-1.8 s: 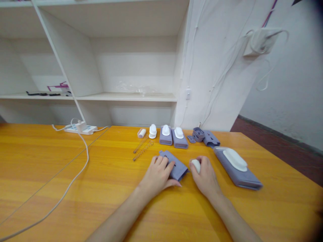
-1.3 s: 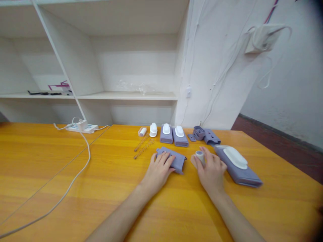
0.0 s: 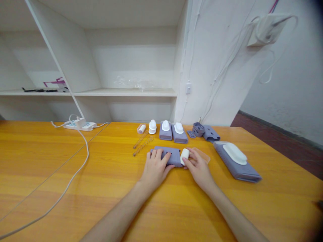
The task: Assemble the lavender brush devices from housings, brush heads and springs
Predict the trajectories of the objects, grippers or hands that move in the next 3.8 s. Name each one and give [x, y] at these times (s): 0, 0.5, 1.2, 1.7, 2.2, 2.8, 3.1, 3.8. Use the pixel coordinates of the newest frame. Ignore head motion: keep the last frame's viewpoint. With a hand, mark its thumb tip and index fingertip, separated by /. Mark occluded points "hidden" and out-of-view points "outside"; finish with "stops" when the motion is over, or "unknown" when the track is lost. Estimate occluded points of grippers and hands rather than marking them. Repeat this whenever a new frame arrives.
left hand: [173, 165]/[171, 154] [174, 167]/[169, 151] [173, 168]/[167, 148] [174, 171]/[166, 150] [173, 170]/[167, 150] [174, 170]/[167, 148] [174, 172]/[168, 150] [171, 166]/[164, 147]
right hand: [184, 157]/[185, 149] [183, 157]/[183, 149] [182, 159]/[182, 150] [174, 169]/[177, 156] [176, 168]/[181, 152] [178, 170]/[181, 151] [179, 171]/[182, 152] [179, 167]/[180, 150]

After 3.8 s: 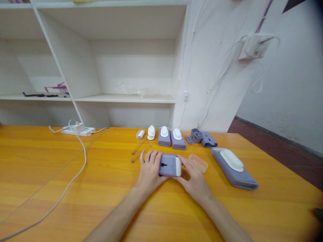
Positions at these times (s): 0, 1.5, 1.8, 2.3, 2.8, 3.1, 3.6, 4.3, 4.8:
white brush head: [178, 167] [181, 170] [183, 169] [181, 169] [175, 160] [175, 160] [174, 158] [177, 160] [183, 171]
clear plastic cap: [198, 163] [198, 163] [198, 163] [198, 163] [198, 163] [197, 163] [193, 160] [187, 167] [185, 171]
left hand: [170, 173]/[163, 154] [169, 175]/[167, 156] [172, 175]/[168, 155] [168, 172]/[165, 155] [162, 169]/[161, 151] [163, 168]/[160, 150] [163, 167]/[160, 150] [166, 168]/[161, 151] [169, 176]/[169, 155]
right hand: [177, 174]/[178, 156] [181, 168]/[180, 159] [183, 167]/[183, 159] [181, 170]/[184, 158] [196, 167]/[191, 167] [192, 163]/[203, 154] [192, 162]/[203, 153] [190, 162]/[191, 156] [186, 167]/[186, 158]

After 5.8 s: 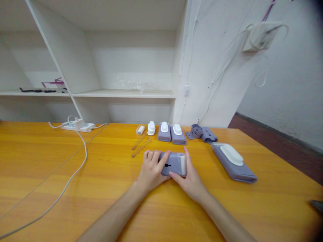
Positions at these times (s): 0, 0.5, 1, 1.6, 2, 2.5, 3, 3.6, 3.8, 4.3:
lavender housing with keyhole slots: [170, 164] [176, 160] [174, 161] [172, 162] [173, 162] [173, 162] [173, 162] [173, 162] [174, 164] [173, 166]
white brush head: [183, 165] [189, 150] [180, 148] [173, 146] stops
clear plastic cap: [182, 165] [188, 151] [180, 149] [173, 147] stops
white oval mount: [151, 126] [151, 126] [151, 126] [151, 126] [151, 126] [153, 125] [153, 122] [175, 157] [175, 160] [175, 161]
left hand: [171, 172]/[169, 152] [175, 176]/[175, 154] [177, 180]/[173, 160] [180, 181]/[173, 162] [158, 147]/[157, 142] [157, 130]/[154, 122] [156, 126]/[155, 122] [177, 167]/[178, 157] [179, 174]/[178, 160] [181, 180]/[171, 152]
right hand: [172, 172]/[186, 147] [188, 155]/[195, 149] [183, 156]/[185, 150] [180, 160]/[179, 153] [183, 157]/[181, 152] [183, 156]/[181, 152] [184, 156]/[182, 151] [183, 159]/[182, 151] [180, 161]/[177, 153] [179, 162]/[178, 151]

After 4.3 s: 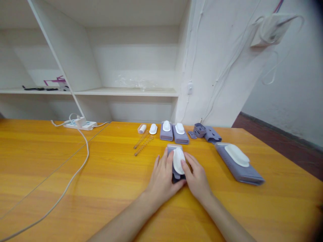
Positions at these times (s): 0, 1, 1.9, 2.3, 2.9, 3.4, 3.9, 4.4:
lavender housing with keyhole slots: [176, 166] [181, 170] [176, 168] [176, 167] [174, 168] [175, 168] [175, 173] [174, 173]
white brush head: [175, 146] [173, 149] [164, 151] [164, 150] [172, 149] [173, 149] hidden hidden
clear plastic cap: [175, 147] [173, 150] [165, 152] [164, 151] [172, 149] [173, 149] hidden hidden
white oval mount: [179, 161] [184, 160] [181, 163] [180, 163] [174, 165] stops
left hand: [184, 180]/[174, 152] [190, 191]/[186, 168] [190, 189]/[176, 161] [183, 180]/[176, 156] [176, 187]/[170, 148] [176, 181]/[171, 149] [175, 184]/[173, 153] [178, 187]/[177, 152]
right hand: [183, 162]/[181, 151] [188, 160]/[185, 153] [184, 166]/[179, 157] [183, 167]/[179, 156] [179, 176]/[178, 156] [178, 174]/[178, 153] [177, 179]/[178, 154] [178, 177]/[178, 155]

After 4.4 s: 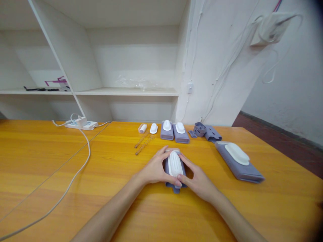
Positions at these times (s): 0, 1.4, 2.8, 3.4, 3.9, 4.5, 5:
lavender housing with keyhole slots: [175, 171] [175, 162] [170, 153] stops
white oval mount: [175, 165] [175, 155] [169, 147] stops
long metal spring: [145, 146] [145, 146] hidden [186, 163] [186, 156] [184, 154] hidden
lavender oval base cap: [200, 128] [200, 128] [200, 128] [200, 128] [199, 127] [199, 126] [202, 154]
left hand: [179, 185]/[178, 151] [173, 164]/[175, 150] [153, 151]/[156, 140] [178, 174]/[187, 166] [175, 172]/[185, 163] [176, 168]/[182, 161] [175, 165]/[179, 159]
right hand: [178, 175]/[179, 154] [175, 177]/[176, 156] [193, 146]/[192, 140] [194, 140]/[193, 136] [198, 134]/[200, 133] [199, 131]/[201, 132] [199, 152]/[209, 161]

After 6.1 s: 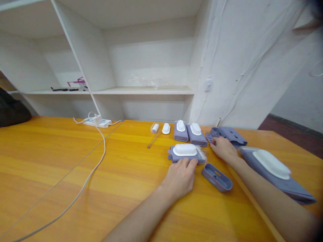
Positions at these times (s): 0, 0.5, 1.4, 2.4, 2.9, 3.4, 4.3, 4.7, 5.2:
long metal spring: hidden hidden [202, 162] [200, 172] [201, 167] [208, 180] [242, 181] [227, 163] [233, 161]
lavender oval base cap: [217, 177] [217, 177] [217, 177] [216, 187] [216, 186] [218, 185] [195, 175] stops
small flat lavender plate: [210, 138] [212, 152] [215, 167] stops
left hand: [193, 172]/[197, 164] [193, 172]/[198, 164] [192, 173]/[194, 169] [189, 180]/[189, 169] [184, 173]/[184, 163] [200, 190]/[202, 179] [211, 204]/[202, 188] [203, 195]/[202, 175] [199, 187]/[202, 176]
right hand: [212, 144]/[212, 145] [213, 156]/[216, 153] [215, 162]/[213, 161] [218, 181]/[216, 169] [225, 176]/[217, 170] [218, 193]/[217, 174] [246, 167]/[238, 157] [230, 169]/[236, 161] [231, 165]/[226, 160]

